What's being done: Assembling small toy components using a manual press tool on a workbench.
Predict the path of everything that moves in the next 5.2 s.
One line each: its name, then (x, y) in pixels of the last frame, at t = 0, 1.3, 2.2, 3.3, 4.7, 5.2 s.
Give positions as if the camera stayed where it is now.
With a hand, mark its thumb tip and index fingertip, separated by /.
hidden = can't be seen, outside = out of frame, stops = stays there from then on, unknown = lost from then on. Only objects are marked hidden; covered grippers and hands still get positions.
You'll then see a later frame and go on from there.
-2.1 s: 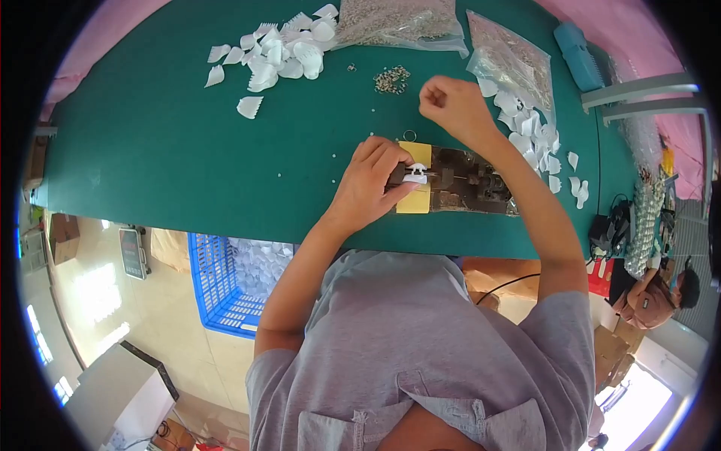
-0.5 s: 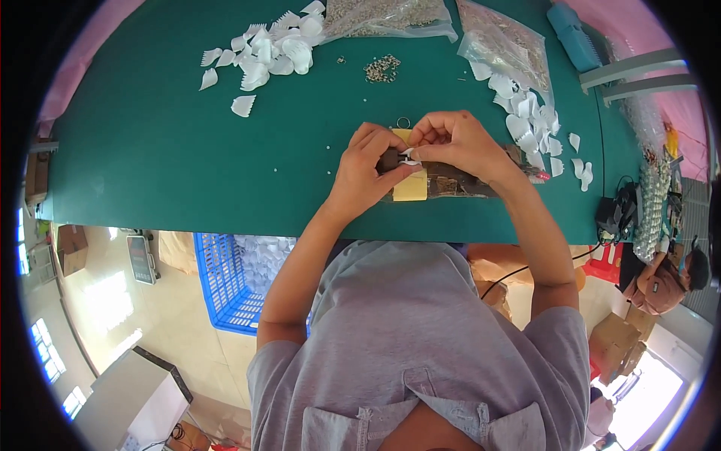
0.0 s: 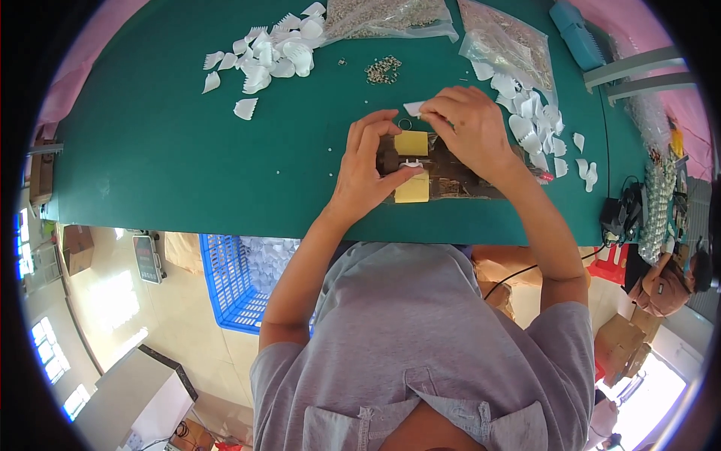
white plastic clip half: (415, 108) (408, 145) (411, 156) stops
left hand: (413, 170)/(396, 128) (415, 171)/(400, 131) (416, 175)/(404, 122) (416, 173)/(409, 129) (418, 175)/(405, 155) (415, 177)/(407, 156)
right hand: (428, 114)/(429, 110) (419, 143)/(417, 137) (416, 152)/(410, 150) (432, 146)/(443, 133) (422, 162)/(425, 154) (421, 166)/(423, 161)

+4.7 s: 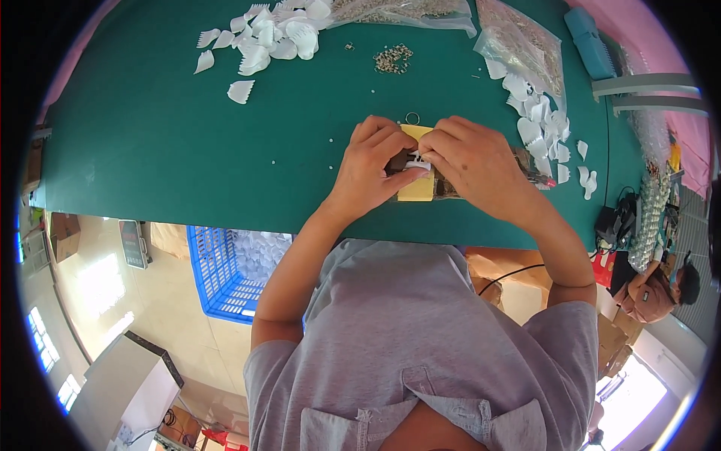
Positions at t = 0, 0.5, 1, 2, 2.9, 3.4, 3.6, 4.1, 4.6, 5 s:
white plastic clip half: (418, 166) (418, 166) (416, 164) (413, 162) (301, 230) hidden hidden hidden hidden hidden
white plastic clip half: (416, 153) (415, 155) (413, 152) (414, 154) (303, 221) hidden hidden hidden hidden hidden
red-handled press lever: (549, 183) (549, 183) (549, 183) (580, 190) (558, 185) (554, 181) stops
left hand: (420, 173)/(409, 151) (417, 174)/(411, 152) (417, 172)/(408, 152) (413, 163)/(410, 152) (301, 234)/(291, 209) (290, 65)/(309, 55) (290, 57)/(298, 50) (401, 205)/(430, 192) (412, 191)/(434, 177) (408, 168)/(421, 137)
right hand: (428, 161)/(432, 152) (427, 165)/(429, 159) (426, 152)/(429, 147) (594, 161)/(583, 159) (581, 163)/(570, 166) (565, 159)/(554, 158) (557, 142)/(556, 143) (544, 109)/(546, 109) (439, 146)/(441, 138) (438, 139)/(436, 136)

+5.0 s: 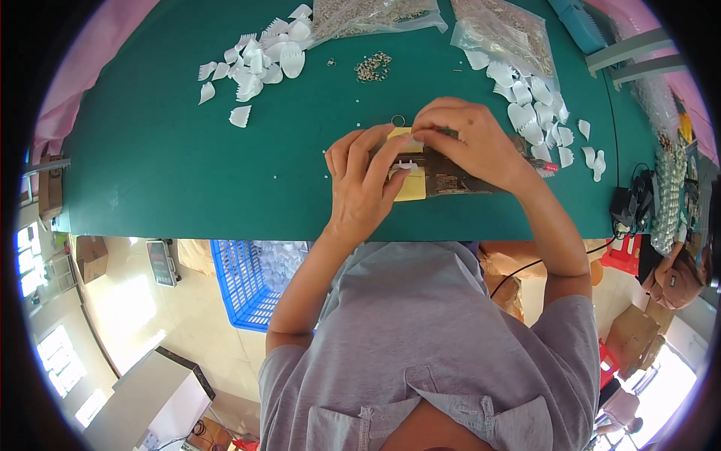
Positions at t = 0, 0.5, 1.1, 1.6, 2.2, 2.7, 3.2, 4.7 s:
white plastic clip half: (410, 138) (403, 154) (406, 155) (404, 153) (408, 154) (410, 152) (408, 155) (402, 154)
red-handled press lever: (550, 167) (550, 167) (550, 167) (550, 167) (550, 167) (550, 167) (550, 167) (565, 169)
left hand: (400, 169)/(402, 138) (398, 173)/(397, 131) (401, 174)/(396, 131) (398, 173)/(397, 141) (402, 172)/(401, 147) (405, 172)/(399, 150) stops
right hand: (422, 137)/(421, 134) (411, 158)/(410, 143) (415, 169)/(415, 149) (437, 97)/(435, 87) (407, 78)/(413, 74) (415, 129)/(419, 128) (416, 157)/(418, 155) (587, 138)/(578, 149)

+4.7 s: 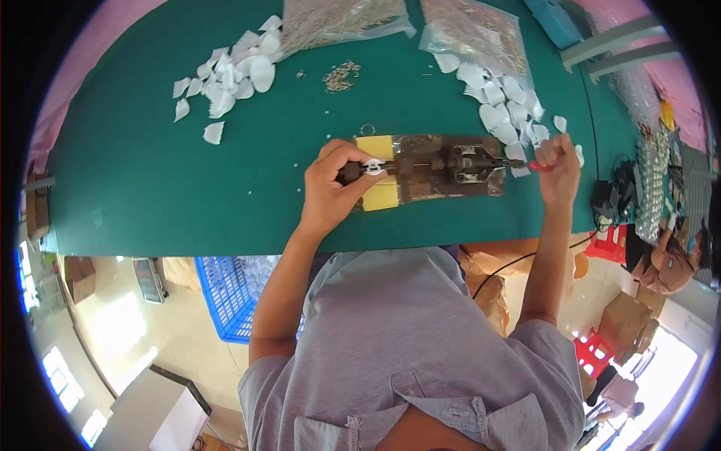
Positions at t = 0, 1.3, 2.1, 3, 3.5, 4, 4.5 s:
white plastic clip half: (374, 171) (382, 170) (382, 171) (380, 168) (362, 172) (350, 176) (370, 167)
white plastic clip half: (374, 162) (380, 161) (381, 163) (380, 159) (361, 165) (349, 169) (369, 159)
red-handled press lever: (542, 168) hidden (521, 166) (527, 162) (545, 168) (534, 148) (538, 162)
left hand: (380, 174)/(371, 163) (384, 175)/(373, 161) (385, 175)/(374, 163) (384, 171)/(370, 161) (364, 174)/(356, 165) (355, 175)/(345, 169) (375, 171)/(363, 161)
right hand: (565, 135)/(556, 147) (400, 165)/(405, 157) (515, 150)/(513, 144) (509, 175)/(515, 147) (522, 173)/(529, 164) (530, 113)/(518, 148) (564, 114)/(551, 150)

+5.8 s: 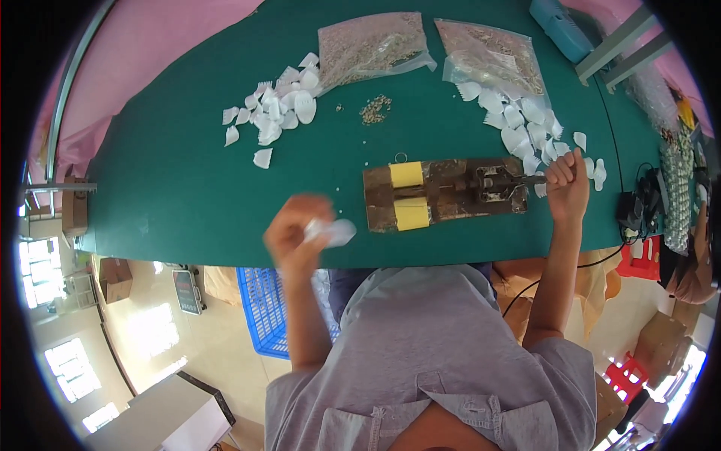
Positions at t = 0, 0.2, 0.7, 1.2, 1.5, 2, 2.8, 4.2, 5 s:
white plastic clip half: (329, 237) (264, 297) hidden hidden hidden hidden hidden hidden hidden
white plastic clip half: (330, 228) (264, 290) hidden hidden hidden hidden hidden hidden hidden
white plastic clip half: hidden hidden hidden hidden hidden hidden hidden (413, 212) (408, 197)
white plastic clip half: hidden hidden hidden hidden hidden hidden hidden (504, 129) (407, 153)
clear bag of metal pins: (491, 59) (491, 59) (492, 58) (490, 55) (493, 39) (498, 51) (493, 59) stops
handful of metal pins: hidden hidden hidden hidden hidden hidden (467, 87) (427, 120) (427, 120)
left hand: (326, 237)/(315, 223) (267, 293)/(261, 289) (294, 297)/(288, 290) (303, 286)/(299, 280) (302, 293)/(297, 287) (305, 290)/(303, 284) (317, 301)/(319, 298) (394, 219)/(407, 209) (406, 201)/(385, 171)
right hand: (578, 148)/(573, 167) (564, 139)/(557, 147) (476, 66)/(476, 67) (473, 66)/(461, 50) (509, 42)/(503, 25) (484, 59)/(482, 55) (465, 79)/(470, 90) (501, 130)/(501, 122) (425, 144)/(415, 147)

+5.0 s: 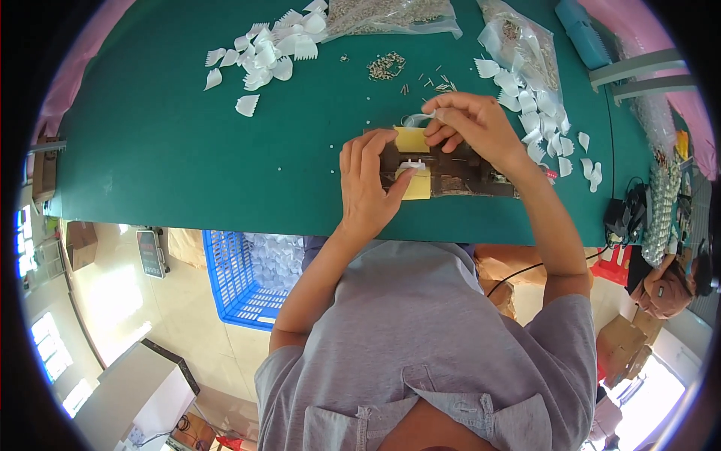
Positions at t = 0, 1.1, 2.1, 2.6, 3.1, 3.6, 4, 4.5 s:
white plastic clip half: (418, 118) (416, 143) (413, 153) stops
single metal pin: hidden hidden hidden (472, 124) (443, 148) (424, 154) hidden hidden
left hand: (407, 169)/(394, 133) (407, 172)/(397, 128) (410, 172)/(406, 149) stops
right hand: (441, 113)/(427, 114) (427, 140)/(419, 134) (429, 165)/(430, 160) (479, 127)/(481, 122) (458, 155)/(461, 148) (437, 154)/(436, 146) (418, 88)/(415, 85) (394, 78)/(397, 72)

